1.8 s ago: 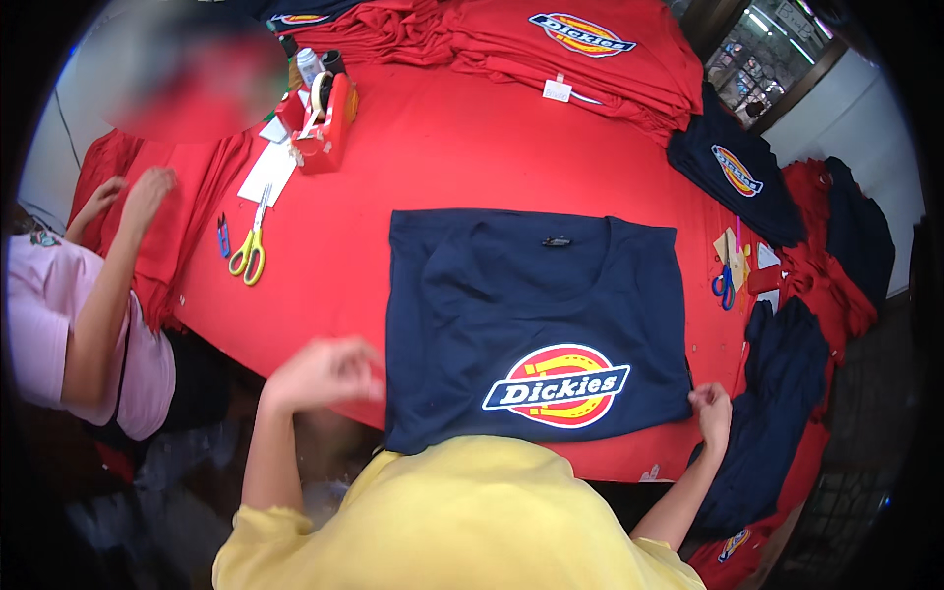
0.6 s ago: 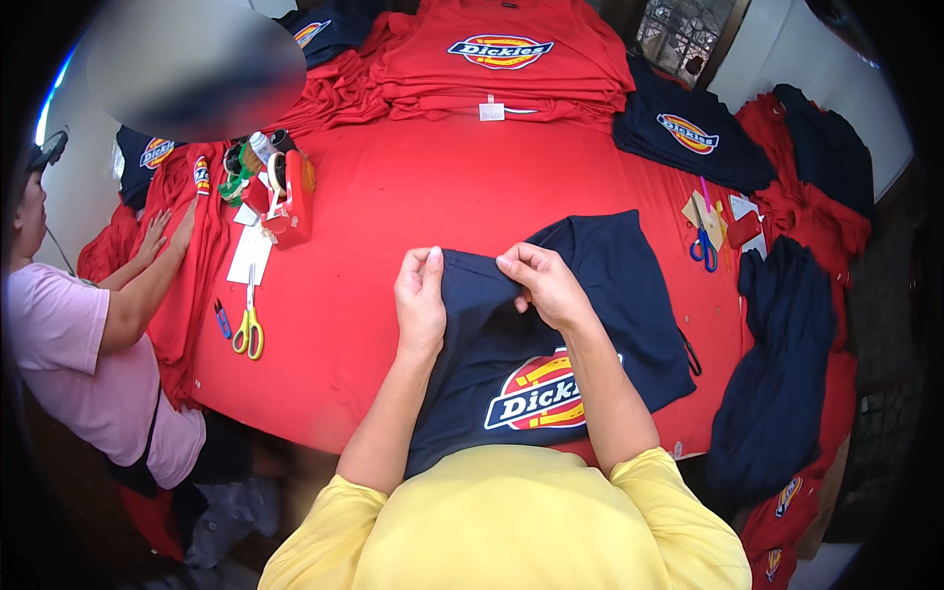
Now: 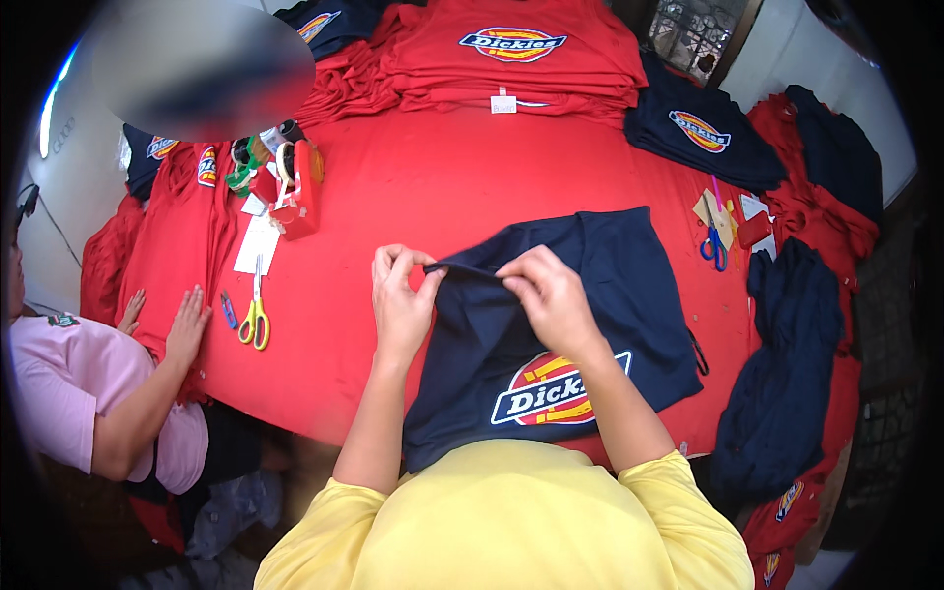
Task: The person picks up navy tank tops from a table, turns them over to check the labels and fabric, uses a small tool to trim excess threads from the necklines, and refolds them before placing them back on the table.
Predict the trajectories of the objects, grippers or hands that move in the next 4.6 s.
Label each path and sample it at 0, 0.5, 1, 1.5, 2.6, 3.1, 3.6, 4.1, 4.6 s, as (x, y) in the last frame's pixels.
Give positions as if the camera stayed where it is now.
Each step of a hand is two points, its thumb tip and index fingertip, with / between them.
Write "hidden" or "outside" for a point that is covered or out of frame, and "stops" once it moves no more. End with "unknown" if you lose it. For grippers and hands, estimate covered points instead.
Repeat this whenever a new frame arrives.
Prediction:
left hand: (439, 270)/(430, 263) (433, 278)/(447, 264) (440, 282)/(440, 268) (438, 289)/(438, 282) (430, 460)/(404, 452) (403, 446)/(392, 430) (421, 424)/(396, 404) (567, 250)/(568, 238) (453, 377)/(421, 371)
right hand: (509, 283)/(509, 280) (499, 315)/(499, 309) (507, 313)/(512, 311) (511, 310)/(516, 306) (682, 396)/(697, 376) (615, 230)/(614, 224) (613, 202)/(606, 212) (662, 387)/(673, 397) (683, 415)/(696, 403)

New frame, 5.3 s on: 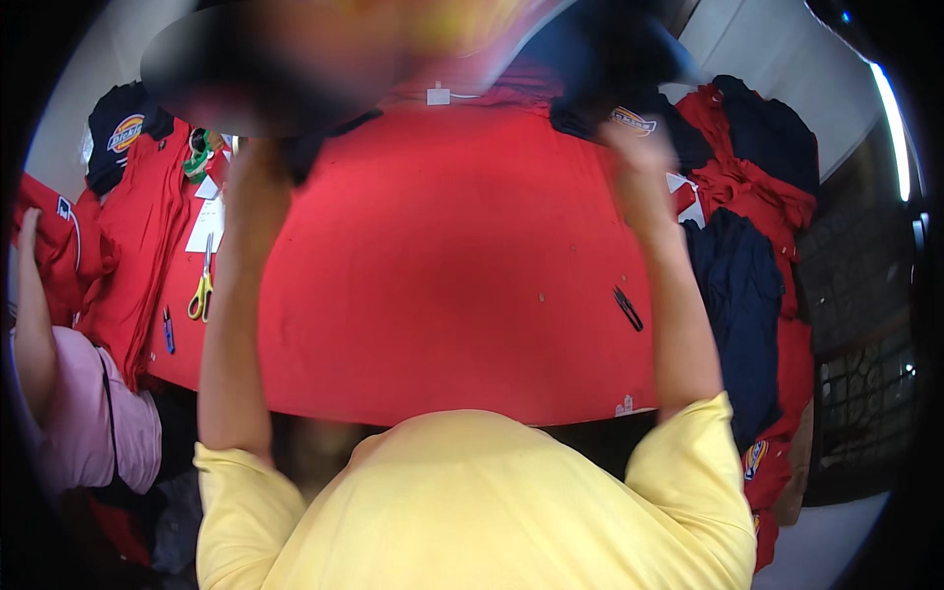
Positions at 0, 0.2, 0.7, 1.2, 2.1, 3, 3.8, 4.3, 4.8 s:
navy Dickies tank top: (428, 52) (445, 245) (448, 174) (450, 316) (454, 310) (448, 301) (451, 305) (445, 292) (443, 291)
small black thread snips: (627, 308) (627, 308) (627, 308) (627, 308) (627, 308) (627, 308) (631, 300) (470, 303) (471, 302)
left hand: (259, 170)/(258, 142) (236, 194)/(246, 182) (190, 164)/(199, 142) (308, 314)/(303, 313) (364, 195)/(385, 210) (496, 338)/(484, 304) (449, 272)/(455, 269) (453, 282)/(455, 295) (457, 284)/(455, 294)
right hand: (649, 184)/(645, 180) (662, 216)/(649, 215) (703, 175)/(690, 163) (600, 308)/(595, 308) (548, 201)/(524, 211) (450, 346)/(452, 312) (634, 308)/(635, 302) (485, 297)/(457, 319) (486, 297)/(462, 317)

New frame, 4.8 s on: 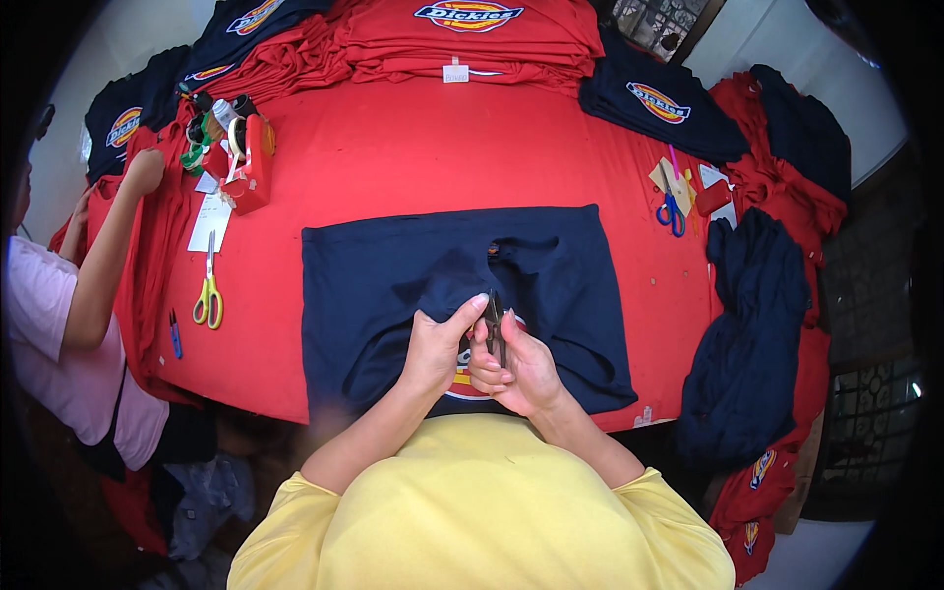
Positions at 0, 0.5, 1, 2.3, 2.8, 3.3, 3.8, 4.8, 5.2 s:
small black thread snips: (496, 327) (496, 328) (526, 304) (527, 314) (523, 307) (529, 307) (517, 314) (527, 307) (506, 313)
left hand: (480, 298)/(477, 308) (478, 300)/(479, 298) (489, 305)/(490, 300) (479, 300)/(480, 286) (485, 301)/(490, 293) (482, 301)/(480, 293) (484, 306)/(481, 310) (480, 304)/(483, 298) (476, 304)/(480, 296)
right hand: (511, 311)/(484, 335) (512, 315)/(489, 335) (499, 298)/(504, 298) (496, 315)/(506, 298) (501, 304)/(505, 296) stops

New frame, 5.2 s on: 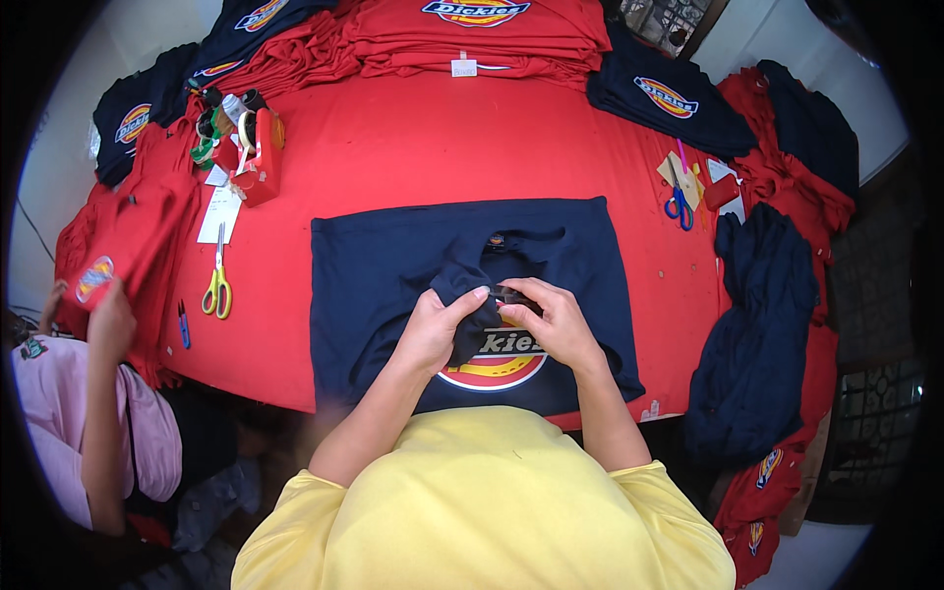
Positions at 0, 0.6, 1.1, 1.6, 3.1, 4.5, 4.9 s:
small black thread snips: (512, 298) (510, 298) (511, 298) (510, 301) (504, 308) (495, 315) (493, 307)
left hand: (483, 293)/(487, 285) (479, 293)/(486, 289) (477, 291)/(486, 288) (479, 295)/(487, 292) (484, 301)/(482, 301) (467, 288)/(463, 277) (469, 290)/(462, 275)

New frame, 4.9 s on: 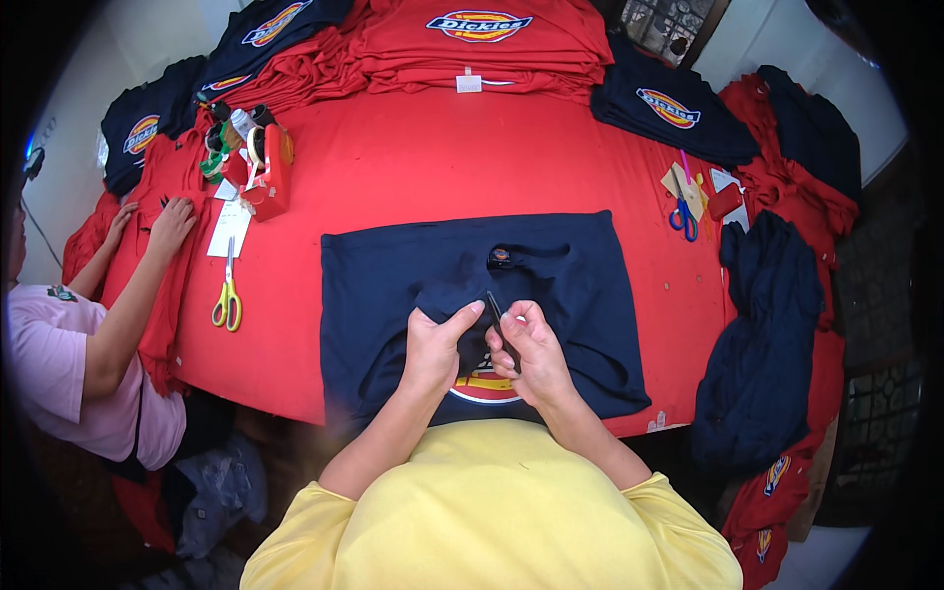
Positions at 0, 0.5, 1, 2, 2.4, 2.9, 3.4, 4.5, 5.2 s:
navy Dickies tank top: (478, 301) (475, 304) (487, 316) (632, 335) (701, 24) (661, 102) (673, 105) stops
small black thread snips: (500, 322) (506, 329) (671, 330) (815, 237) (845, 118) (762, 156) (665, 247) (615, 294) (616, 293)
left hand: (476, 306)/(469, 291) (472, 303)/(465, 287) (355, 332)/(344, 311) (403, 132)/(396, 127) outside (772, 300)/(772, 305) (738, 485)/(737, 495) (612, 589)/(615, 589) outside
right hand: (508, 313)/(510, 316) (504, 322)/(512, 317) (649, 340)/(652, 336) (807, 236)/(804, 232) (837, 104)/(832, 98) (754, 161)/(752, 155) (651, 246)/(643, 240) (612, 290)/(607, 284) (613, 288)/(609, 283)

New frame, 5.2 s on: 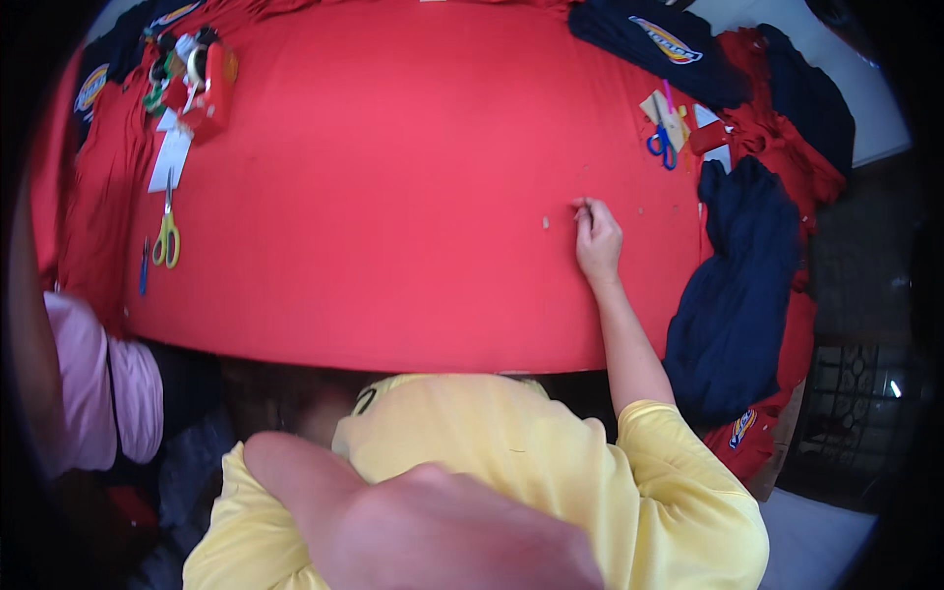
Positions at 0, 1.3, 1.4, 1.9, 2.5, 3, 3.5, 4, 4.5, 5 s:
small black thread snips: (588, 212) (589, 213) (590, 214) (617, 131) (618, 112) stops
navy Dickies tank top: (740, 280) (740, 280) (740, 280) (740, 280) (740, 280) (860, 227) (412, 246) (421, 281) (371, 424) (327, 419)
left hand: outside outside/(580, 585) (534, 520)/(553, 491) (436, 276)/(439, 266) (429, 278)/(434, 271) (455, 277)/(461, 253) (299, 286)/(278, 268) (379, 253)/(357, 250) (257, 416)/(258, 414) (248, 436)/(231, 427)
right hand: (584, 209)/(580, 203) (585, 211)/(581, 203) (585, 212)/(582, 203) (607, 136)/(621, 128) (707, 161)/(707, 156) (721, 199)/(718, 206) (506, 240)/(505, 220) (393, 165)/(383, 128) (476, 404)/(440, 388) (466, 298)/(453, 298)

